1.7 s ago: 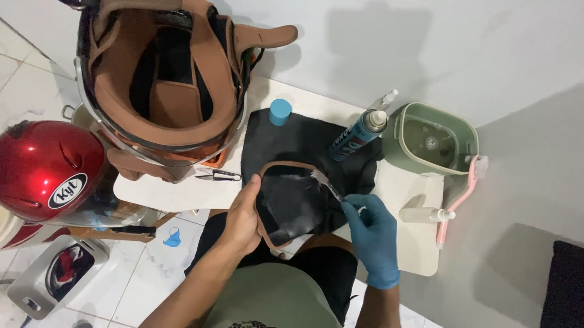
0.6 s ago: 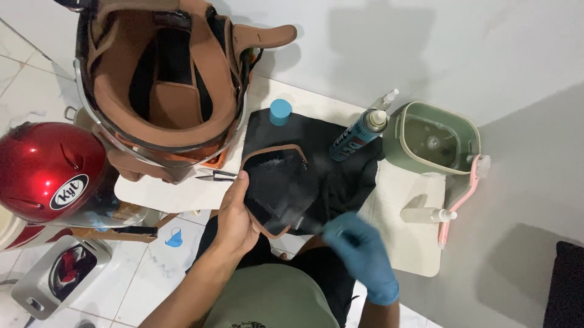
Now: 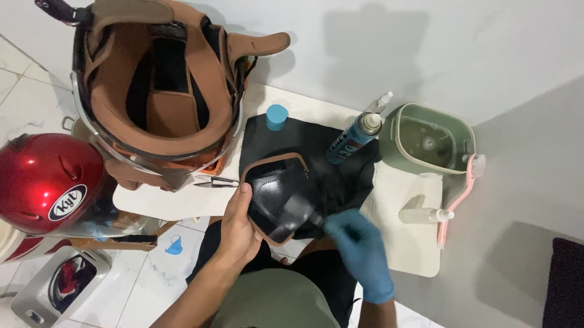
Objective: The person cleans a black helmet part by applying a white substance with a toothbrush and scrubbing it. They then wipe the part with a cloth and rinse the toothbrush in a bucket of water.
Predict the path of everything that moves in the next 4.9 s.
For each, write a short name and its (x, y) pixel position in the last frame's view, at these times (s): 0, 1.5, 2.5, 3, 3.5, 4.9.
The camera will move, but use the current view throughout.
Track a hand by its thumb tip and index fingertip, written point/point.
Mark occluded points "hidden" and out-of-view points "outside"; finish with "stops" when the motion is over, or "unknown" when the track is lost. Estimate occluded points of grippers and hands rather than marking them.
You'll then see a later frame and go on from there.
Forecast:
black helmet ear pad with brown trim: (278, 198) (294, 203) (289, 202) (291, 198) (289, 199) (275, 194)
clear-handled toothbrush: (315, 217) (325, 190) (317, 197) (315, 200) (309, 207) (327, 184)
left hand: (245, 185)/(263, 171) (279, 204)/(289, 188) (290, 213)/(287, 182) (289, 215)/(279, 180) (288, 215)/(276, 181) (274, 211)/(263, 180)
right hand: (329, 227)/(328, 227) (336, 207)/(335, 202) (329, 210)/(327, 215) (325, 213)/(326, 219) (320, 215)/(320, 220) (340, 197)/(338, 194)

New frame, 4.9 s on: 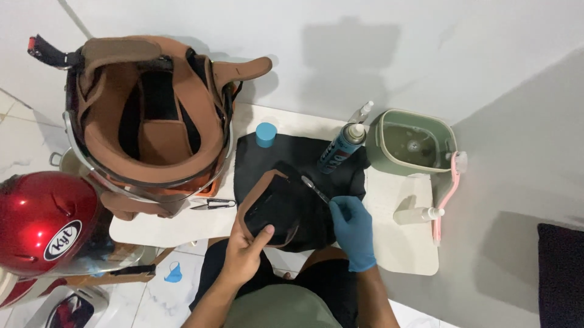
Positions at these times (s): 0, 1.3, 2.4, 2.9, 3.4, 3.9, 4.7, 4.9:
black helmet ear pad with brown trim: (270, 209) (278, 197) (280, 197) (275, 185) (278, 190) stops
clear-handled toothbrush: (319, 193) (323, 205) (295, 246) stops
small clear spray bottle: (417, 215) (417, 215) (417, 215) (417, 215) (417, 215) (412, 216) (321, 202) (377, 202)
left hand: (271, 225)/(258, 196) (262, 199)/(270, 185) (265, 199)/(261, 181) (262, 189)/(266, 173) (263, 191)/(271, 180) stops
right hand: (334, 205)/(332, 202) (328, 212)/(334, 200) (452, 79)/(447, 103) (333, 150)/(379, 126) (376, 194)/(427, 197) (399, 210)/(436, 206) (310, 207)/(325, 180) (362, 199)/(386, 182)

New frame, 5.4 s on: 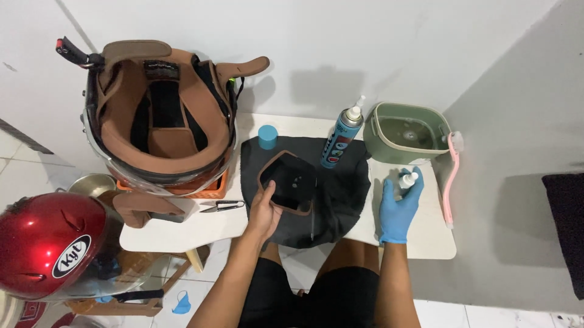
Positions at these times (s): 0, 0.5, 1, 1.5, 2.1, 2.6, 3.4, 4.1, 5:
clear-handled toothbrush: (313, 217) (317, 198) (320, 199) (320, 197) (314, 212) (324, 205) (317, 200) (315, 192) (338, 192)
right hand: (389, 181)/(417, 168) (307, 220)/(316, 204) (333, 209)/(333, 210) (331, 204)/(331, 201) (323, 220)/(322, 215) (336, 214)/(335, 210) (328, 203)/(329, 200) (323, 193)/(323, 193) (391, 181)/(431, 164)

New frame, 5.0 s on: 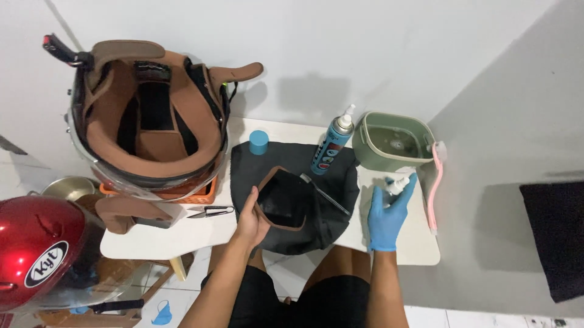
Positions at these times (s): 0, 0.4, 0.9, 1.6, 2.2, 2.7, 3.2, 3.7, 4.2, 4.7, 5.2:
clear-handled toothbrush: (327, 196) (327, 196) (327, 196) (327, 196) (325, 194) (311, 199) (300, 195) (311, 198) (307, 200) (313, 198) (322, 214)
small clear spray bottle: (393, 189) (303, 196) (306, 200) (396, 189) (389, 193) stops
left hand: (253, 185)/(276, 179) (259, 189)/(276, 184) (256, 188)/(273, 182) (262, 194)/(271, 179) (264, 191)/(273, 181) (267, 190)/(275, 179) stops
right hand: (380, 188)/(417, 172) (296, 206)/(297, 177) (296, 210)/(295, 180) (384, 186)/(404, 173) (328, 200)/(331, 189) (321, 209)/(316, 199) (308, 208)/(303, 200) (322, 211)/(318, 205) (318, 214)/(311, 205) (324, 216)/(320, 210) (330, 234)/(328, 221)

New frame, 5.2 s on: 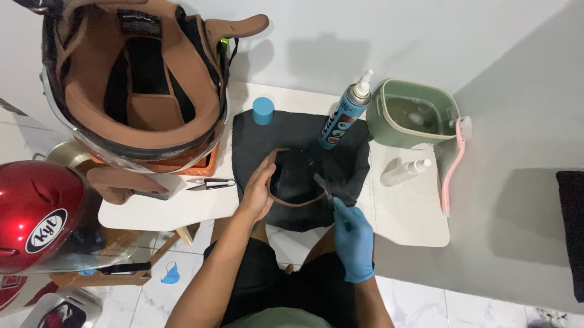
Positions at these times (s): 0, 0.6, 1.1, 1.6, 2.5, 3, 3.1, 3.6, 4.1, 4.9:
clear-handled toothbrush: (328, 194) (325, 208) (303, 205) (310, 181) (300, 178) (314, 195) (330, 184) (336, 201) (320, 199) (317, 186)
right hand: (336, 214)/(335, 200) (334, 231)/(332, 215) (313, 219)/(305, 206) (318, 194)/(315, 186) (304, 193)/(302, 182) (325, 206)/(320, 195) (340, 201)/(336, 191) (345, 221)/(341, 205) (328, 215)/(325, 203) (328, 204)/(323, 192)

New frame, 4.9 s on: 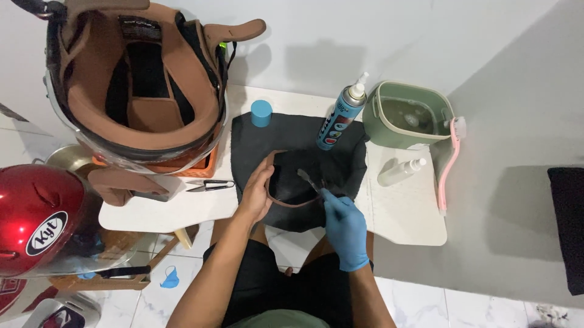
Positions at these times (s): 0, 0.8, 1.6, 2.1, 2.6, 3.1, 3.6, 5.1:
clear-handled toothbrush: (316, 187) (311, 173) (333, 177) (426, 123) (423, 117) (431, 140) (436, 145) (312, 180)
right hand: (327, 204)/(322, 192) (316, 186)/(314, 176) (337, 188)/(337, 182) (433, 129)/(429, 125) (430, 122)/(427, 118) (440, 156)/(436, 153) (447, 173)/(438, 161) (321, 192)/(315, 183)

